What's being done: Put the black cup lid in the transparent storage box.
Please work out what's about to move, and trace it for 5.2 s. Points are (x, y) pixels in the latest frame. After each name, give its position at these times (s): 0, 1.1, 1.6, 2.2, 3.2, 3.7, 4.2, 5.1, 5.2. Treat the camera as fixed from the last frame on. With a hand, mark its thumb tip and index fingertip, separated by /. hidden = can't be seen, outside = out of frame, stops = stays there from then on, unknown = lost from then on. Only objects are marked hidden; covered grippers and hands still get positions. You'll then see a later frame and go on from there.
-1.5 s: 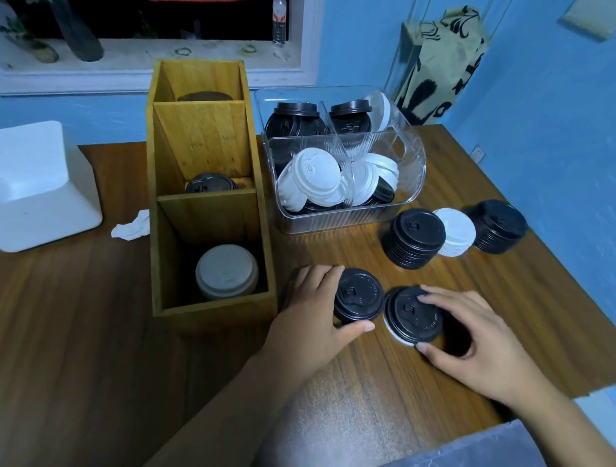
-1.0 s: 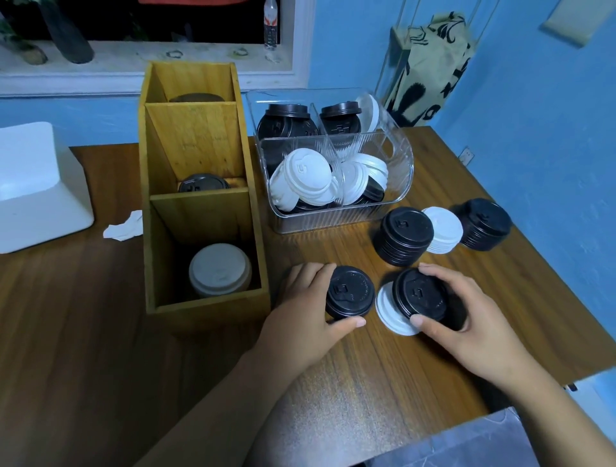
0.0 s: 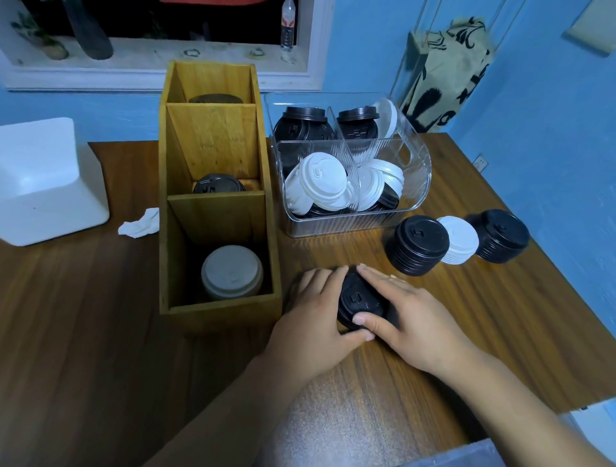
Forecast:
black cup lid: (362, 297) (357, 284) (357, 284) (357, 284) (357, 284) hidden hidden hidden hidden
black cup lid: (305, 115) (295, 101) (386, 348) (378, 373) (394, 336) (358, 284) stops
black cup lid: hidden hidden (292, 128) (292, 128) (292, 128) (292, 128) (292, 128) (362, 207) (388, 282)
left hand: (373, 329)/(349, 263) (369, 307)/(338, 248) (360, 307)/(335, 252) (364, 311)/(336, 255) (359, 311)/(337, 251) (362, 313)/(336, 252) (369, 309)/(339, 256) stops
right hand: (357, 317)/(358, 264) (290, 110)/(302, 92) (385, 378)/(398, 339) (394, 407)/(369, 344) (381, 371)/(386, 304) (339, 309)/(346, 262) (339, 167)/(340, 171) (371, 225)/(374, 220) (394, 301)/(397, 300)

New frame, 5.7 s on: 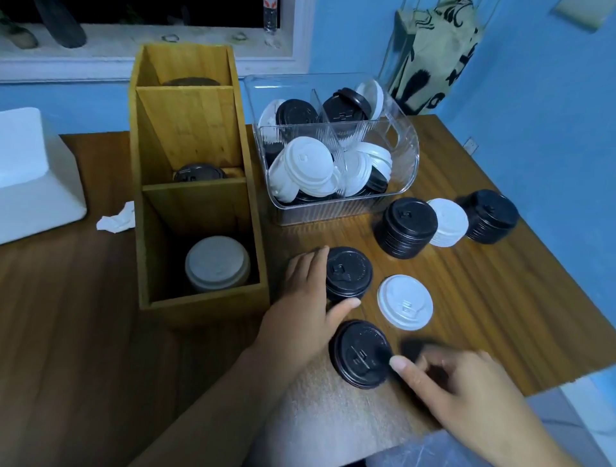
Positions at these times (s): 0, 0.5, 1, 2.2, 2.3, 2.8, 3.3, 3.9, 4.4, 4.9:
black cup lid: (362, 353) (379, 327) (349, 272) (347, 270) (347, 270) (347, 270) (347, 270) (347, 270) (347, 270) hidden
black cup lid: (351, 102) (351, 102) (351, 102) (350, 90) (356, 76) (390, 311) (368, 346) (372, 363) (367, 266) (349, 271)
right hand: (393, 364)/(419, 379) (372, 358)/(373, 306) (336, 296)/(338, 254) (358, 97)/(363, 98) (363, 83)/(370, 78) (404, 333)/(407, 314) (382, 373)/(399, 328) (354, 386)/(365, 331) (354, 286)/(362, 238) (334, 294)/(337, 240)

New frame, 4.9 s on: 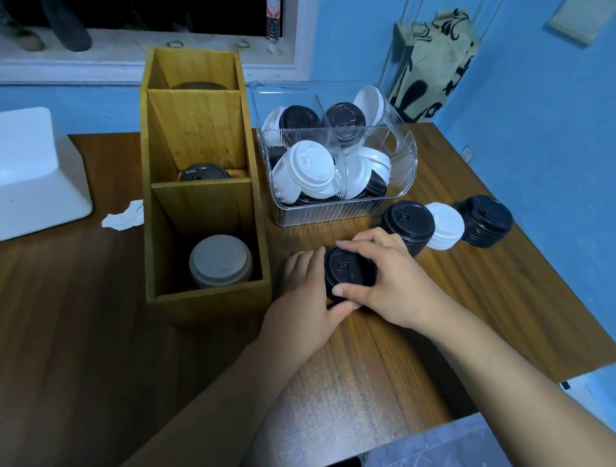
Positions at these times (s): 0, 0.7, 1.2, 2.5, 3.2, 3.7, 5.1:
black cup lid: (299, 122) (299, 122) (298, 116) (370, 349) (351, 265) (349, 264) (339, 260)
black cup lid: (345, 122) (345, 122) (345, 122) (345, 122) (345, 122) (345, 122) (376, 266)
right hand: (334, 292)/(337, 240) (317, 138)/(318, 135) (296, 117)/(301, 102) (372, 388)/(384, 323) (335, 283)/(343, 234) (332, 284)/(332, 237) (391, 262)/(388, 260)

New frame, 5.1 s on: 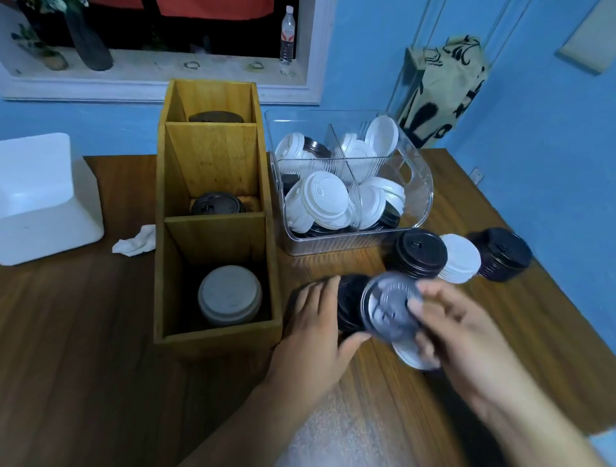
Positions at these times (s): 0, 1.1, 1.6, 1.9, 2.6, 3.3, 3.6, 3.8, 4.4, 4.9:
black cup lid: (392, 306) (385, 318) (363, 300) (365, 298) (357, 297) stops
black cup lid: (316, 148) (316, 148) (316, 148) (316, 148) (315, 146) (393, 256) (400, 347) (386, 400) (390, 410) (388, 310)
left hand: (364, 328)/(339, 272) (361, 330)/(339, 273) (368, 330)/(338, 270) (372, 326)/(339, 272) (373, 321)/(336, 263) (373, 322)/(336, 269) (363, 325)/(334, 271) (367, 325)/(337, 270) (368, 325)/(338, 272) (367, 325)/(329, 263)
right hand: (409, 307)/(405, 302) (374, 347)/(384, 287) (345, 331)/(352, 278) (347, 316)/(354, 282) (314, 152)/(320, 149) (408, 281)/(408, 261) (425, 373)/(423, 349) (416, 428)/(410, 402) (392, 444)/(376, 371) (371, 333)/(385, 273)

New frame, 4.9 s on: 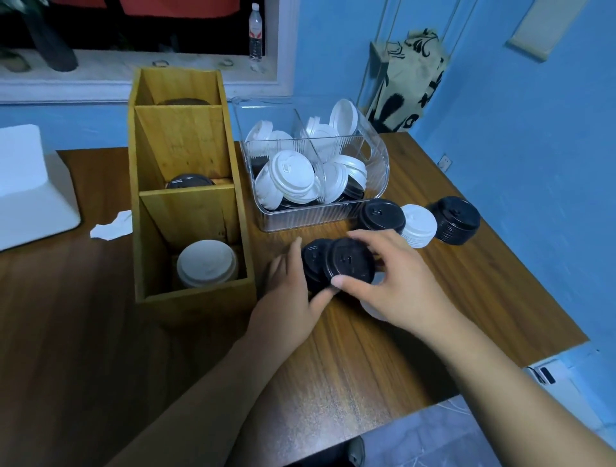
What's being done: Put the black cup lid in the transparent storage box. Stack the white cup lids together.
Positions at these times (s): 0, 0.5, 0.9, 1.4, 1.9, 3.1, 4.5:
black cup lid: (348, 262) (323, 257) (319, 244) stops
white cup lid: (292, 172) (292, 172) (292, 172) (291, 169) (360, 245) (364, 313) (347, 293)
left hand: (335, 283)/(298, 231) (335, 283)/(301, 235) (337, 279)/(303, 239) (336, 278)/(301, 233) (331, 276)/(295, 233) (375, 347)/(357, 280) (356, 320)/(341, 272)
right hand: (334, 282)/(346, 232) (304, 278)/(312, 236) (307, 236)/(312, 218) (281, 191)/(286, 142) (349, 272)/(358, 212) (363, 331)/(355, 286) (356, 165)/(359, 165)

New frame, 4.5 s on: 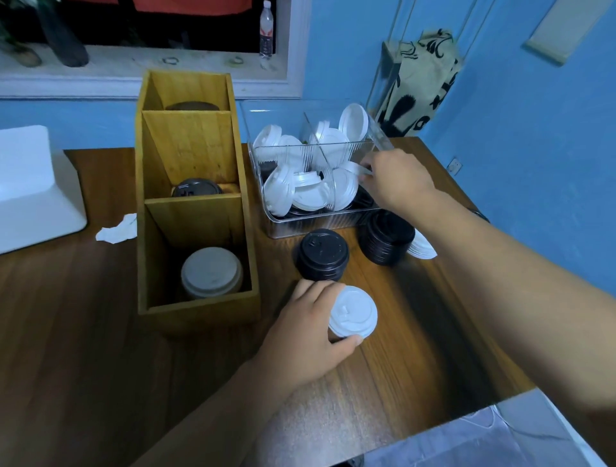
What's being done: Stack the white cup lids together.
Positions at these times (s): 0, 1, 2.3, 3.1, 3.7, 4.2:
white cup lid: (359, 170) (405, 311) (356, 319) stops
white cup lid: (344, 188) (344, 188) (344, 188) (345, 184) (410, 313) (411, 314)
left hand: (361, 335)/(347, 285) (362, 333)/(344, 283) (367, 357)/(353, 292) (369, 347)/(353, 290) stops
right hand: (366, 174)/(369, 173) (401, 333)/(407, 288) (347, 329)/(348, 290) (344, 179)/(352, 164) (435, 325)/(438, 306) (393, 326)/(408, 290)

